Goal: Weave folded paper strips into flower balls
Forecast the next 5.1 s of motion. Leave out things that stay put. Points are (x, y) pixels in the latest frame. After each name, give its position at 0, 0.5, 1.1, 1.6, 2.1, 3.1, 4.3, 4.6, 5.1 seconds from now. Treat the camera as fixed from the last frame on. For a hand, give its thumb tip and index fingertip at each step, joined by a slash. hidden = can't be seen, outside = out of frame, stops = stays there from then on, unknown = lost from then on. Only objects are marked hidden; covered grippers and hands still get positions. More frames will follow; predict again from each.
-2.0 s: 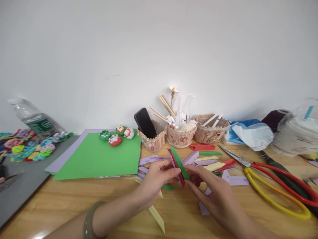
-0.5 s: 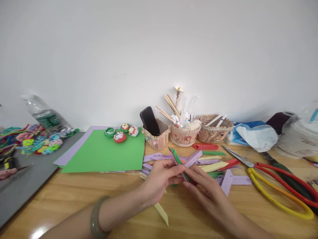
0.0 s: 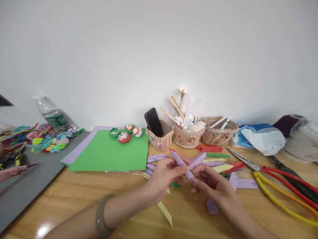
stack of folded paper strips: (182, 167) (185, 169) (187, 169) (187, 167) (188, 169) (200, 185) (197, 191) (196, 191) (192, 179)
folded purple paper strip: hidden hidden (195, 159) (211, 151) stops
folded yellow paper strip: (221, 169) (221, 169) (221, 169) (221, 169) (208, 168) (204, 188) hidden hidden hidden
left hand: (190, 166)/(189, 162) (189, 166)/(188, 164) (188, 166)/(187, 165) (186, 164)/(185, 163) (186, 165)/(185, 165) (197, 178)/(192, 172) (200, 185)/(200, 181) (200, 182)/(200, 181) (192, 170)/(192, 171)
right hand: (191, 177)/(191, 177) (192, 179)/(188, 179) (201, 164)/(201, 174) (220, 160)/(211, 158) (215, 163)/(211, 165) (191, 178)/(190, 180) (199, 220)/(185, 163) unknown

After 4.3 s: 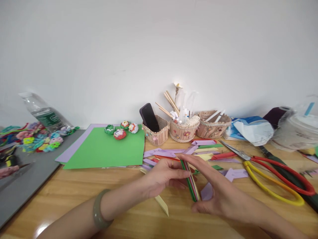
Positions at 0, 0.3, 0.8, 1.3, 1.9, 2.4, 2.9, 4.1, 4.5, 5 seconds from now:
stack of folded paper strips: (190, 181) (189, 181) (185, 170) (182, 170) (207, 193) (234, 227) (234, 215) (221, 212) stops
folded yellow paper strip: (161, 204) (161, 204) (161, 204) (161, 204) (161, 204) (161, 204) (160, 206) (172, 169) (175, 170) (179, 167)
folded purple paper strip: hidden hidden hidden hidden hidden hidden hidden (200, 160) (185, 168) (184, 167)
left hand: (194, 175)/(194, 172) (193, 173)/(194, 171) (187, 161)/(187, 163) (188, 163)/(185, 163) (195, 182)/(192, 182) (189, 192)/(190, 188) (157, 202)/(159, 200) (182, 168)/(179, 164) (179, 171)/(183, 164) (184, 165)/(188, 159)

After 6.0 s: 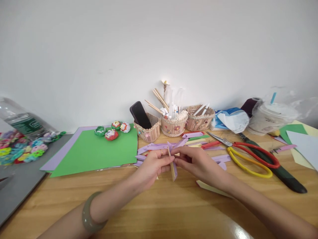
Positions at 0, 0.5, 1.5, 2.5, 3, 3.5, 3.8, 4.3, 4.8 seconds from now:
stack of folded paper strips: (214, 189) (214, 189) (220, 178) stops
folded red paper strip: (211, 144) (211, 144) (211, 144) (207, 145) (206, 146) (182, 164) (177, 163) (174, 158) (176, 161)
folded green paper strip: (195, 158) (195, 158) (195, 158) (195, 158) (195, 158) (194, 158) (194, 158) (194, 157) (188, 159)
left hand: (179, 158)/(180, 156) (177, 155)/(178, 155) (177, 158)/(179, 157) (178, 158)/(179, 156) (177, 156)/(179, 156) (181, 158)/(184, 153) (184, 159)/(186, 156) (178, 156)/(181, 157) (180, 158)/(179, 155)
right hand: (174, 160)/(170, 159) (219, 193)/(213, 181) (232, 187)/(224, 180) (205, 142)/(203, 147) (210, 141)/(209, 146) (179, 159)/(177, 162) (178, 160)/(169, 156) (201, 153)/(193, 155) (187, 155)/(186, 158)

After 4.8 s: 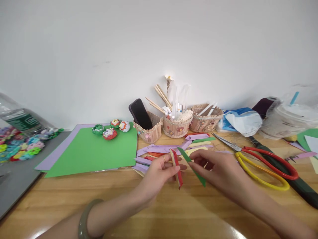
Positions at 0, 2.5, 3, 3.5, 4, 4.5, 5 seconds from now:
stack of yellow, purple, red and green strips: (176, 169) (220, 208) (223, 208) stops
folded yellow paper strip: (194, 155) (194, 155) (189, 155) (186, 143) (176, 156) (179, 162) (181, 163)
folded purple paper strip: hidden (232, 177) (232, 177) (232, 177) (231, 174) (230, 173) (221, 143)
left hand: (183, 165)/(182, 160) (189, 179)/(188, 178) (183, 175)/(183, 174) (184, 170)/(184, 168) (181, 163)/(183, 162) (181, 164)/(181, 162) (183, 166)/(184, 163)
right hand: (191, 161)/(190, 164) (256, 234)/(236, 213) (197, 153)/(194, 157) (190, 148)/(191, 151) (185, 170)/(176, 168) (236, 174)/(228, 172) (218, 146)/(222, 150)

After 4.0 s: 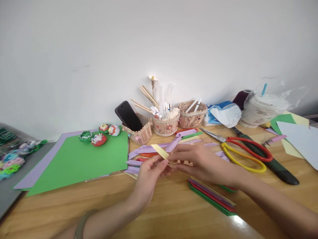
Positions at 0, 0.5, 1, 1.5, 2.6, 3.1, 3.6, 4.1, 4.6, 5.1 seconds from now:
stack of yellow, purple, orange and green strips: hidden hidden hidden (175, 164) (175, 170) (174, 169) (170, 163) (166, 160) (167, 161) (168, 162)
folded yellow paper strip: (163, 153) (167, 159) (168, 160) (171, 164) hidden hidden hidden hidden hidden hidden
folded purple paper strip: (216, 164) (216, 162) (205, 136) (175, 163) hidden hidden hidden hidden hidden hidden
folded orange paper strip: hidden hidden hidden hidden (183, 130) (184, 127) (183, 140) (165, 156) (168, 161) (169, 162)
left hand: (170, 159)/(172, 159) (170, 160)/(170, 159) (171, 162)/(173, 159) (179, 168)/(183, 162) (180, 172)/(182, 173) (180, 171)/(182, 173) (173, 164)/(176, 162) (171, 162)/(175, 157) (171, 162)/(175, 162) (172, 162)/(175, 162)
right hand: (173, 166)/(166, 165) (222, 163)/(215, 162) (203, 139)/(208, 143) (173, 166)/(180, 164) (190, 128)/(188, 130) (190, 123)/(192, 127) (183, 140)/(190, 149) (174, 167)/(168, 174) (186, 139)/(182, 140) (199, 135)/(196, 137)

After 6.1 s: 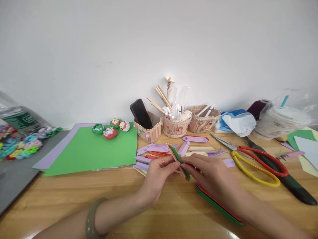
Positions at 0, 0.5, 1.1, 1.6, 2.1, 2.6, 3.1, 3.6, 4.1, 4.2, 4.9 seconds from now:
stack of yellow, purple, red and green strips: (219, 206) (219, 206) (219, 206) (219, 206) (219, 206) (219, 206) (219, 206) (218, 203) (213, 196) (212, 194) (200, 175)
stack of yellow, purple, orange and green strips: (178, 162) (177, 162) (180, 167) (180, 168) (189, 186) (190, 193) (189, 185) (189, 186) (188, 187) (188, 186) (190, 187)
left hand: (182, 162)/(186, 158) (183, 162)/(185, 164) (185, 166)/(189, 160) (187, 168)/(188, 170) (198, 191)/(196, 194) (200, 197)/(194, 205) (199, 198)/(189, 200) (200, 193)/(186, 198) (199, 191)/(193, 190) (198, 190)/(194, 185) (197, 187)/(195, 180)
right hand: (185, 164)/(179, 167) (184, 165)/(177, 154) (182, 190)/(175, 144) (187, 175)/(176, 144) (192, 173)/(192, 173) (193, 181)/(194, 183) (199, 180)/(195, 182) (216, 203)/(208, 193) (222, 195)/(214, 195) (219, 192)/(215, 195) (205, 182)/(200, 180)

